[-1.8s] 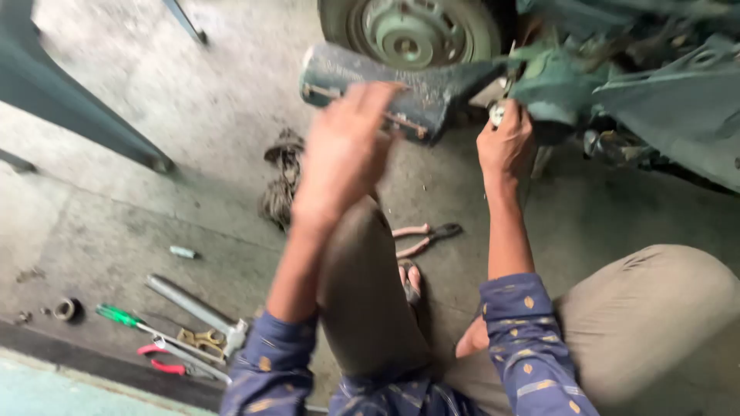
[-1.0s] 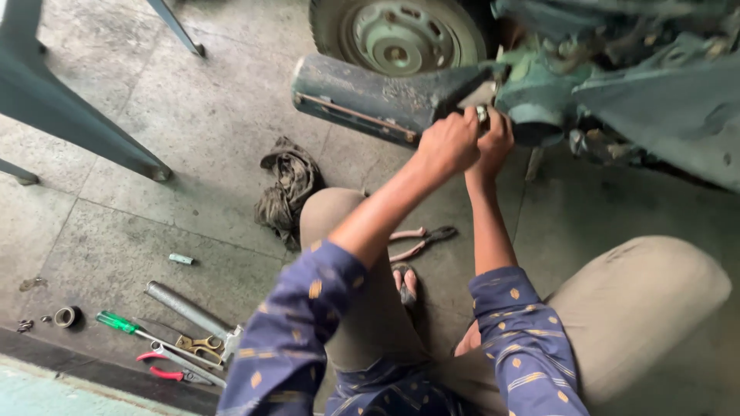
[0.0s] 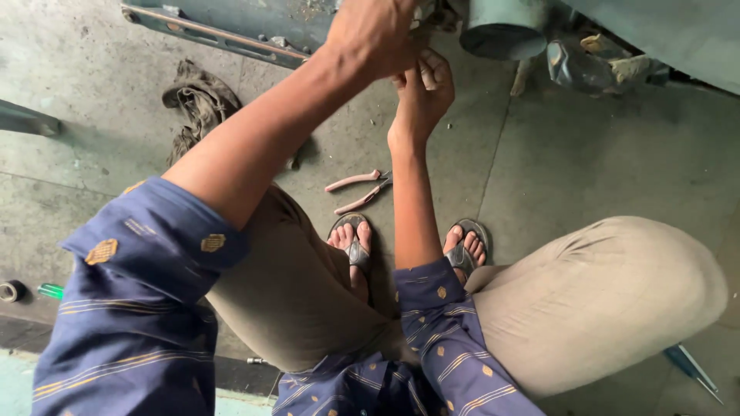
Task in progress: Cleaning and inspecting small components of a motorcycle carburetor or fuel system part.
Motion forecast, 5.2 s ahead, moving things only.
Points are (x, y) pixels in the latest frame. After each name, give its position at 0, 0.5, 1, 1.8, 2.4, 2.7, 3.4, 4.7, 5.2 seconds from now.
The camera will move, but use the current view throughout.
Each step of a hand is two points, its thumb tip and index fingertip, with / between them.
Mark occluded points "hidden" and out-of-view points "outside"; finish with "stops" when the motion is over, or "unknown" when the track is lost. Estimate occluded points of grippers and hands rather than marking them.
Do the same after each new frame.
oil dipstick with cream cap and orange stem: (423, 14) (404, 16) outside hidden hidden hidden hidden (505, 188) (523, 179)
left hand: (410, 39)/(416, 4) (374, 20)/outside (369, 15)/(369, 14) (359, 15)/(358, 20) (350, 19)/(350, 23) (347, 28)/(345, 27) (341, 34)/(339, 25) (402, 171)/(387, 168) (385, 170)/(372, 170)
right hand: (409, 57)/(413, 52) (418, 40)/(429, 22) outside (401, 8)/(397, 3) (408, 14)/outside (409, 4)/(408, 2) (397, 17)/outside (548, 224)/(555, 184) (552, 217)/(576, 174)

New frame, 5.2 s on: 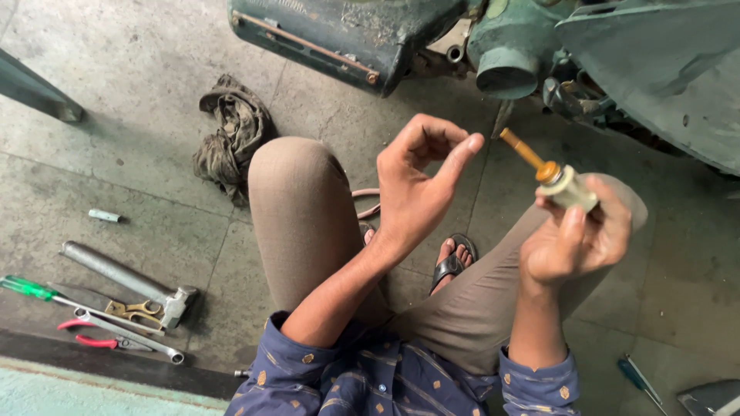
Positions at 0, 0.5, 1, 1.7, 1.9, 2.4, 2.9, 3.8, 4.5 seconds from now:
oil dipstick with cream cap and orange stem: (554, 179) (470, 98) (474, 81) (500, 66) (560, 164) (563, 236) (544, 222) (546, 228) (541, 227)
left hand: (475, 142)/(462, 143) (440, 122)/(429, 126) (436, 129)/(423, 132) (447, 134)/(435, 135) (462, 135)/(448, 135) (491, 166)/(478, 161) stops
right hand: (575, 207)/(593, 178) (476, 105)/(479, 103) (474, 84)/(484, 83) (527, 82)/(520, 86) (599, 188)/(586, 174) (598, 266)/(609, 233) (569, 257)/(591, 230) (566, 260)/(589, 233) (564, 261)/(585, 234)

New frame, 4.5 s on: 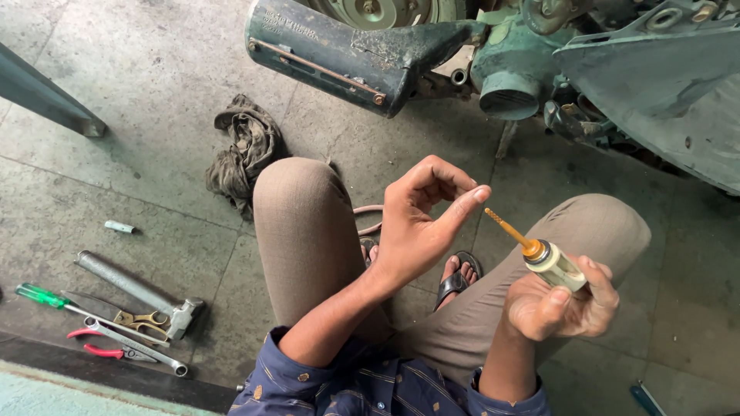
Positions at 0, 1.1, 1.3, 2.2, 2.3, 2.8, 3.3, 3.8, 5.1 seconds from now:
oil dipstick with cream cap and orange stem: (538, 253) (550, 198) (560, 202) (565, 262) (554, 259) (548, 254) (529, 174) (485, 99) (562, 182)
left hand: (482, 194)/(470, 191) (477, 189)/(462, 191) (458, 182)/(442, 184) (496, 198)/(484, 196) (496, 198)/(485, 194) (497, 201)/(486, 196) (481, 186)/(471, 188) (452, 182)/(442, 179) (447, 169)/(435, 170)
right hand: (561, 289)/(583, 261) (572, 213)/(554, 199) (573, 217)/(553, 201) (596, 290)/(605, 262) (585, 291)/(598, 263) (572, 286)/(587, 260) (553, 198)/(555, 185) (484, 100)/(495, 98) (617, 188)/(577, 186)

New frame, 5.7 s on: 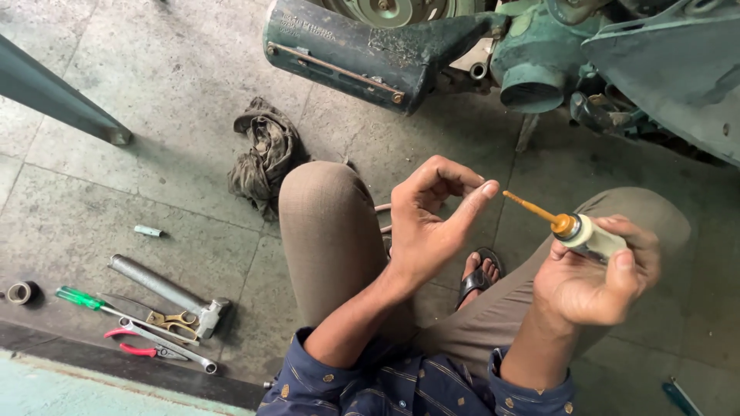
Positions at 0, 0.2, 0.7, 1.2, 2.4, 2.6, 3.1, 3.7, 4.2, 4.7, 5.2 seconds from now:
oil dipstick with cream cap and orange stem: (569, 229) (567, 239) (551, 236) (554, 231) (487, 99) (488, 97) (590, 193) (578, 237) (551, 255) (548, 248) (541, 250)
left hand: (490, 189)/(480, 186) (492, 189)/(482, 186) (487, 187)/(477, 186) (486, 186)/(477, 187) (477, 188)/(466, 186) (475, 190)/(465, 186) (475, 178)/(463, 180) (493, 191)/(481, 189) (499, 197)/(488, 193) stops
right hand: (632, 251)/(602, 226) (619, 270)/(610, 238) (591, 268)/(596, 241) (591, 266)/(599, 239) (489, 95)/(492, 101) (491, 91)/(496, 100) (629, 201)/(592, 191) (627, 262)/(598, 233) (583, 291)/(593, 261) (579, 285)/(587, 256) (573, 284)/(583, 256)

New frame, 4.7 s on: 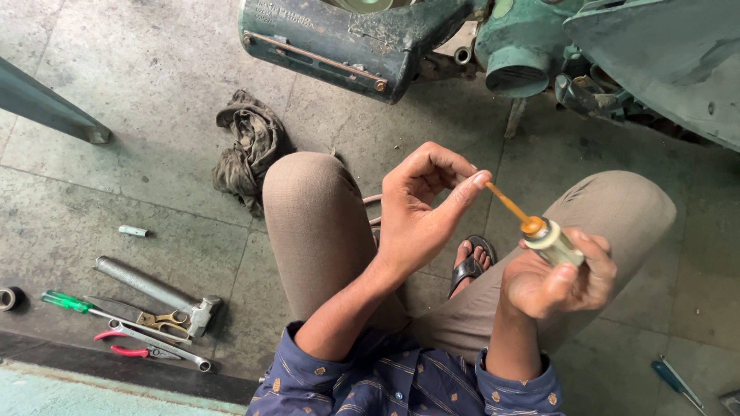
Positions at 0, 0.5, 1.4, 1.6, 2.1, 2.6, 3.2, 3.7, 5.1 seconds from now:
oil dipstick with cream cap and orange stem: (539, 231) (532, 234) (540, 228) (536, 233) (548, 229) (542, 183) (519, 235) (524, 233) (558, 193)
left hand: (483, 180)/(472, 177) (484, 180)/(473, 178) (488, 183)/(478, 179) (489, 184)/(478, 180) (486, 183)/(475, 180) (480, 177)/(466, 177) (481, 175)/(468, 173) (480, 177)/(469, 174) (457, 187)/(452, 180)
right hand: (570, 267)/(578, 237) (564, 266)/(574, 238) (566, 265)/(579, 238) (564, 269)/(581, 241) (582, 262)/(589, 233) (567, 193)/(528, 190) (544, 269)/(564, 247) (546, 268)/(570, 248) (590, 217)/(558, 200)

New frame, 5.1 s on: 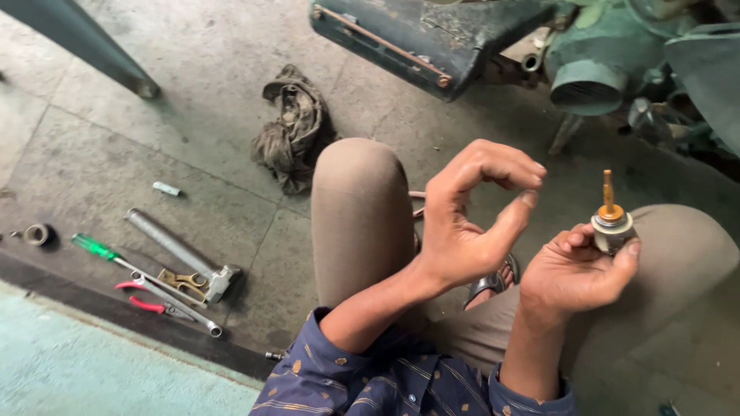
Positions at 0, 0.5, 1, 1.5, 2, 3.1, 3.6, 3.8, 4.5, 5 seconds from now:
oil dipstick with cream cap and orange stem: (612, 218) (600, 228) (600, 228) (599, 235) (577, 256) (578, 258) (633, 228) (591, 205) (504, 177) hidden
dirty grey-brown rag: (293, 128) (293, 128) (293, 128) (293, 128) (293, 128) (293, 128) (293, 128) (293, 128) (325, 133) (367, 141)
left hand: (527, 196)/(526, 188) (519, 201)/(526, 201) (514, 202)/(525, 199) (529, 192)/(536, 161) (543, 195)/(523, 156) (551, 194)/(529, 167) (458, 169)/(430, 146) (251, 128)/(220, 112) (309, 149)/(305, 132) (342, 146)/(338, 133)
right hand: (643, 249)/(611, 226) (644, 257)/(628, 235) (640, 258)/(625, 233) (641, 267)/(628, 238) (591, 297)/(626, 282) (584, 299)/(624, 288) (661, 266)/(656, 236) (608, 225)/(591, 209) (518, 183)/(495, 180) (369, 159)/(366, 173)

